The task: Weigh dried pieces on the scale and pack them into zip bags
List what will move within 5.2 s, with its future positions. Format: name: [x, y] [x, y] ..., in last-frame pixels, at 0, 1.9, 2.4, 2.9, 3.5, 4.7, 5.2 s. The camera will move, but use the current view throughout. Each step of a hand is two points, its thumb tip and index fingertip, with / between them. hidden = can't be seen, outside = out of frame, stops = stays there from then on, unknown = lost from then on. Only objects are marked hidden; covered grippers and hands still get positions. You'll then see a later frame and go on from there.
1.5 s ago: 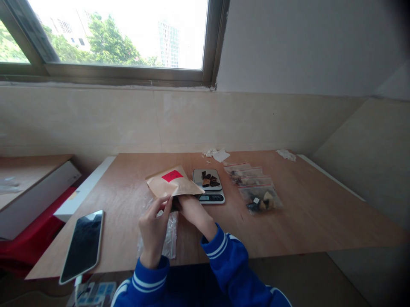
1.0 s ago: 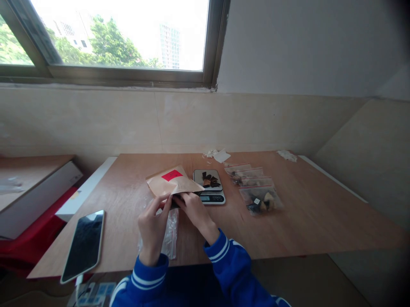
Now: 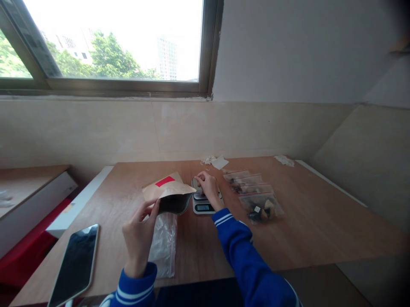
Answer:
dark dried peel piece: hidden hidden hidden hidden [180, 213] [205, 183] [205, 184]
left hand: [159, 204]/[156, 201] [160, 210]/[157, 207] [165, 215]/[162, 211] [163, 211]/[159, 208] [165, 211]/[162, 207] [156, 206]/[153, 204] [156, 206]/[153, 204]
right hand: [195, 177]/[197, 180] [177, 218]/[167, 213] unknown

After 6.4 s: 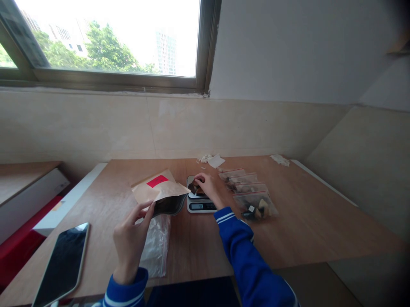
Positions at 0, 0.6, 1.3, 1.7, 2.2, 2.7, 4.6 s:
dried peel piece: hidden hidden hidden hidden hidden [161, 209] [194, 192]
right hand: [196, 180]/[195, 179] [194, 174]/[191, 173] [191, 185]/[188, 180] [185, 199]/[174, 199] [154, 203]/[146, 198] [165, 211]/[159, 207] [153, 200]/[145, 190]

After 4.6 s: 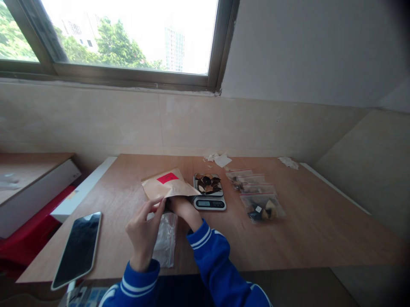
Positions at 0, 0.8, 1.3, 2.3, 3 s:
kraft paper pouch with red label: [170, 186] [170, 185] [169, 185] [158, 168] [163, 169]
left hand: [163, 202]/[160, 200] [161, 199]/[157, 196] [161, 199]/[157, 196] [134, 157]/[135, 157] [147, 164]/[144, 160]
right hand: [162, 195]/[155, 184] [221, 197]/[216, 197] [220, 197]/[215, 193] [234, 204]/[226, 202] [218, 197]/[216, 192]

